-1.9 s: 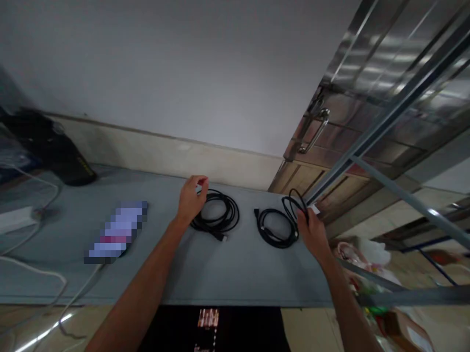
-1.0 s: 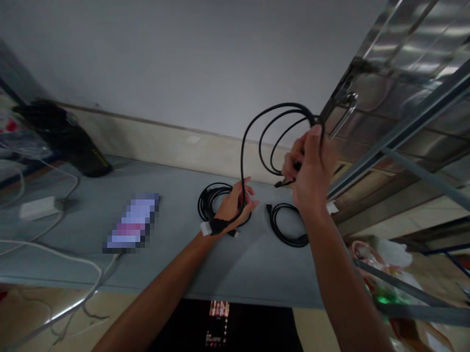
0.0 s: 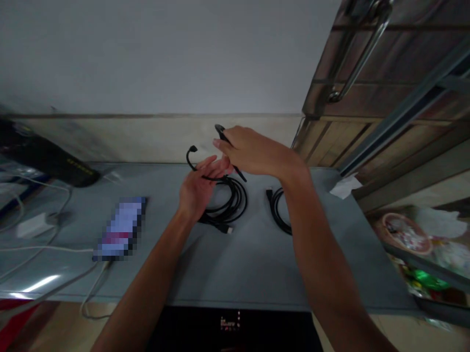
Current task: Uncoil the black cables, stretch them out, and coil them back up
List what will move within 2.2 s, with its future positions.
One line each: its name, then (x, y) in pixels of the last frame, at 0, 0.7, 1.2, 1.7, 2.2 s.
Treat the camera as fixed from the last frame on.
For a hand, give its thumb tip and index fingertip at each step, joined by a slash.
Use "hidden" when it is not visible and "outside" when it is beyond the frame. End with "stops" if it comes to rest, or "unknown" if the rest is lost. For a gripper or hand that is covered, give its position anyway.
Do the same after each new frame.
black cable: (222, 160) (227, 161) (252, 123) (256, 127) (212, 164)
left hand: (208, 166)/(214, 160) (203, 165)/(212, 161) (186, 161)/(194, 161) (171, 158)/(186, 159) (199, 166)/(203, 162)

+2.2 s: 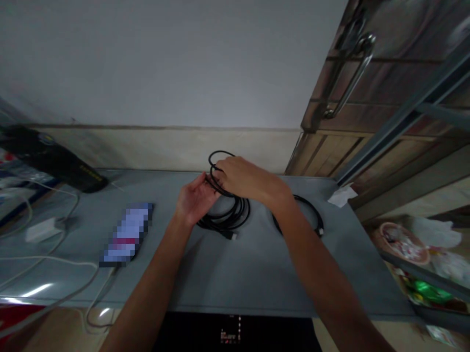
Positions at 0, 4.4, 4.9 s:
black cable: (220, 173) (218, 197) (218, 197)
black cable with white tag: (302, 215) (309, 207) (243, 164)
left hand: (207, 174)/(211, 171) (308, 222)/(308, 218) (203, 153)/(201, 160)

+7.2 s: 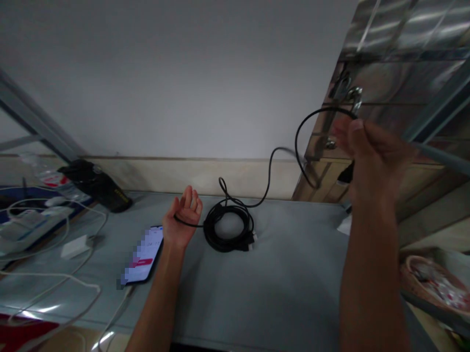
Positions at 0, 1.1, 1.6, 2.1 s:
black cable with white tag: (269, 176) (212, 211) (201, 204) (211, 193)
left hand: (178, 198)/(183, 187) (201, 197)/(219, 194) (165, 202)/(182, 199) (220, 218)/(217, 225)
right hand: (355, 123)/(345, 124) (216, 216)/(216, 223) (205, 217)/(204, 221) (179, 221)/(198, 194)

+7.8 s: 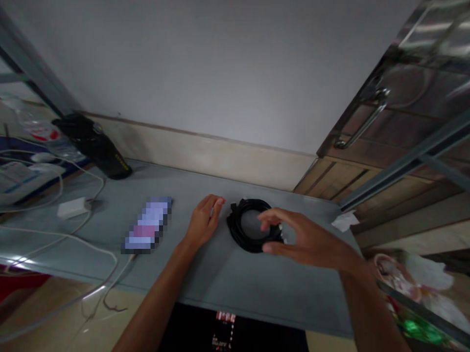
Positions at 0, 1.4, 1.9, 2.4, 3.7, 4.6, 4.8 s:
black cable with white tag: (253, 223) (316, 239) (438, 220) (323, 228) (265, 261) (276, 278) (252, 264)
right hand: (258, 248)/(259, 221) (330, 257)/(327, 255) outside/(448, 249) (378, 245)/(349, 257) (259, 292)/(244, 282) (418, 316)/(393, 298) (310, 300)/(295, 282)

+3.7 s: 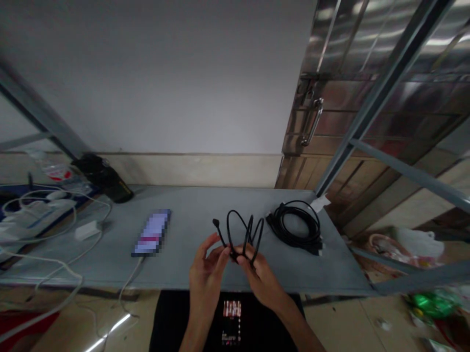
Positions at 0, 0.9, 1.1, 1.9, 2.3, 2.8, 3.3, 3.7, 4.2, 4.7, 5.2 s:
black cable: (297, 221) (297, 221) (297, 221) (297, 221) (297, 221) (297, 221) (305, 220) (321, 215) (314, 214) (242, 240) (244, 242)
black cable with white tag: (242, 237) (247, 243) (230, 239) (231, 225) (233, 220) stops
left hand: (229, 249)/(220, 237) (180, 251)/(175, 242) (196, 256)/(194, 246) (220, 249)/(218, 228) (222, 243)/(228, 233) (220, 240)/(223, 231) (219, 240)/(221, 232) (218, 242)/(222, 234) (233, 289)/(232, 300) (231, 315)/(236, 290) (211, 303)/(221, 286)
right hand: (237, 256)/(228, 255) (345, 248)/(336, 244) (272, 253)/(263, 244) (243, 246)/(230, 236) (283, 244)/(288, 227) (285, 239)/(290, 234) (294, 237)/(298, 236) (324, 220)/(321, 230) (313, 218)/(313, 232) (232, 265)/(238, 257) (229, 264)/(236, 260)

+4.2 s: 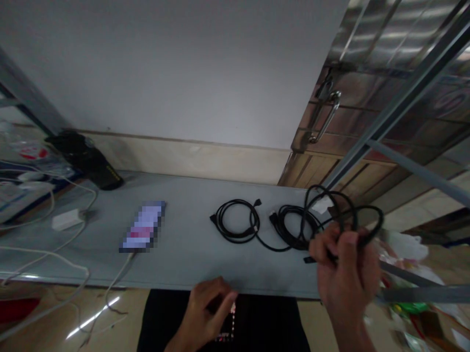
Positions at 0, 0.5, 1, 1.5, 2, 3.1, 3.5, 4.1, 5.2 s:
black cable: (332, 219) (244, 239) (245, 240) (257, 240) (233, 262) (241, 255) (243, 241) (225, 227) (231, 223)
left hand: (234, 294)/(233, 304) (226, 312)/(231, 286) (205, 299)/(216, 281) (222, 296)/(227, 288) (232, 303)/(231, 311) unknown
right hand: (342, 227)/(337, 242) (235, 268)/(240, 258) (230, 265)/(237, 260) (249, 256)/(248, 251) (217, 298)/(226, 286) (380, 245)/(378, 265) (286, 241)/(274, 242) (228, 237)/(222, 228) (222, 253)/(231, 242)

